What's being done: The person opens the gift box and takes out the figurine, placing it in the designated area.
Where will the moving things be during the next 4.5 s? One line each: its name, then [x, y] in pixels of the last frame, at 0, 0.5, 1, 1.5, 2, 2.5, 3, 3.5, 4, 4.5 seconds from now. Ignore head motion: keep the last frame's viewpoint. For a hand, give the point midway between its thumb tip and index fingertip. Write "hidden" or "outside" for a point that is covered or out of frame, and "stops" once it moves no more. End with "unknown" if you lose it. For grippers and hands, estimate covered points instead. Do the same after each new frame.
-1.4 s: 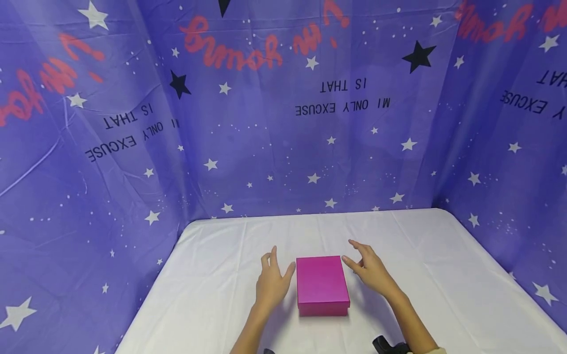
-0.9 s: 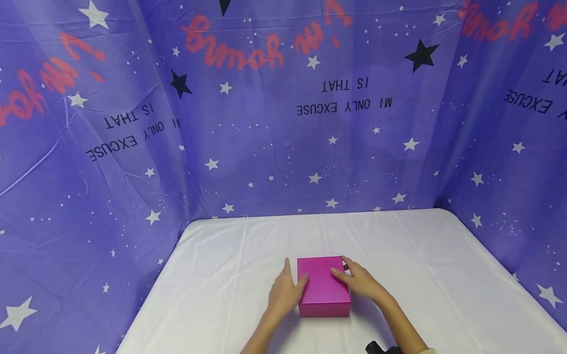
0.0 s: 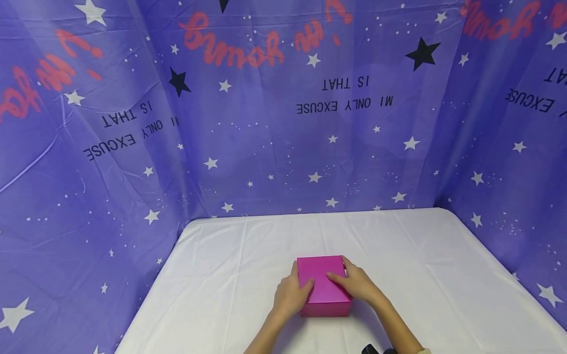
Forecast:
pink gift box lid: [323, 281] [322, 272] [305, 254] [288, 242] [288, 235] [277, 240] [260, 262] [258, 279] [259, 287] [261, 291]
left hand: [303, 272] [301, 262] [284, 248] [267, 240] [265, 241] [261, 255] [243, 277] [240, 291] [242, 301] [243, 305]
right hand: [334, 266] [334, 256] [319, 238] [304, 237] [302, 236] [294, 248] [277, 267] [270, 285] [271, 292] [271, 297]

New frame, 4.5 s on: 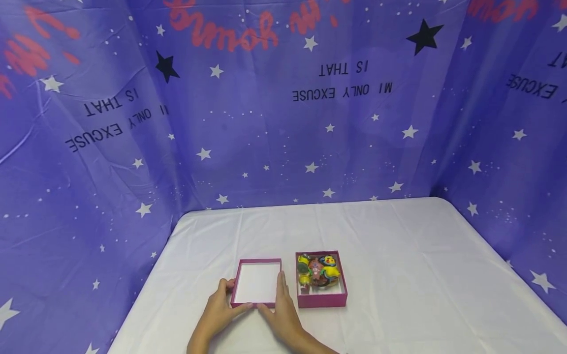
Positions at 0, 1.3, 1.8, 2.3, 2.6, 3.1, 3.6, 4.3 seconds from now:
left hand: [240, 298] [257, 254] [303, 272] [306, 275] unknown
right hand: [268, 289] [319, 262] [335, 271] [334, 275] [335, 272] [335, 260] [330, 265] [329, 269]

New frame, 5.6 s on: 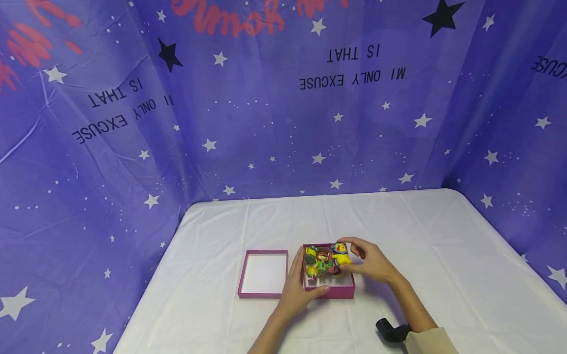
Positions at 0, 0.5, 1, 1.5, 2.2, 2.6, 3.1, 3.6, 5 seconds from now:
yellow figurine with blue hood and tail: [341, 254] [359, 242] [393, 242] [390, 257] [385, 263] stops
right hand: [338, 256] [357, 243] [391, 242] [391, 257] [385, 264] [385, 265] [388, 253] [357, 247] [313, 257]

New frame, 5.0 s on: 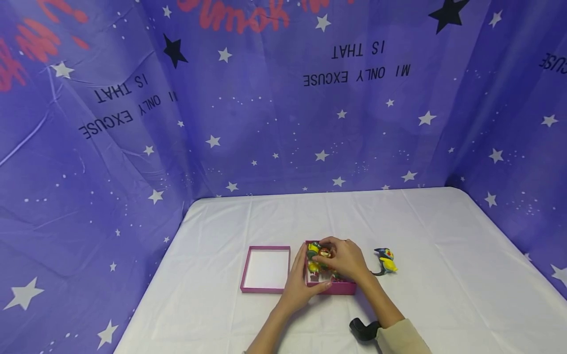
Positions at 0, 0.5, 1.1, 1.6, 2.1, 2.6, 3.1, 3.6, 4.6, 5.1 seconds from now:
yellow minion figurine: [313, 252] [313, 252] [314, 253] [317, 246] [354, 230] [408, 235] [411, 255] [413, 258] stops
right hand: [316, 253] [315, 254] [316, 255] [319, 249] [357, 232] [412, 237] [415, 255] [417, 259] [404, 239] [342, 247]

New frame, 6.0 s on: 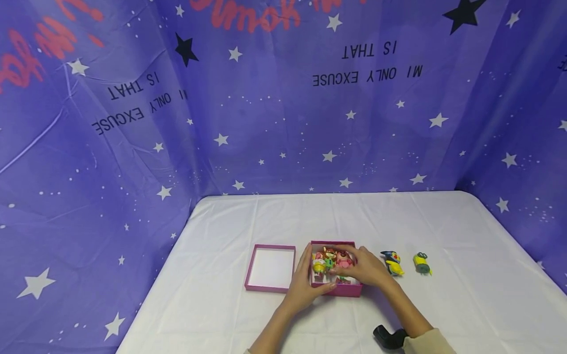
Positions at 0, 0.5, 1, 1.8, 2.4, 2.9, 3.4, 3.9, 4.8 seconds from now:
fox figurine in green shirt: [330, 260] [329, 260] [329, 259] [332, 259] [335, 258] [336, 257] [339, 256] [361, 241] [436, 256]
right hand: [332, 261] [332, 263] [331, 263] [333, 262] [337, 260] [338, 262] [341, 261] [364, 246] [441, 257]

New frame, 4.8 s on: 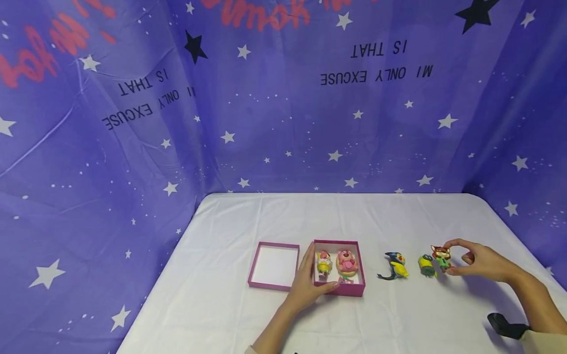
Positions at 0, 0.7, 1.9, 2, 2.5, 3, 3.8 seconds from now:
fox figurine in green shirt: [442, 259] [450, 267] stops
right hand: [447, 260] [454, 267] [411, 241] [396, 242] [353, 255] [343, 262] [343, 264]

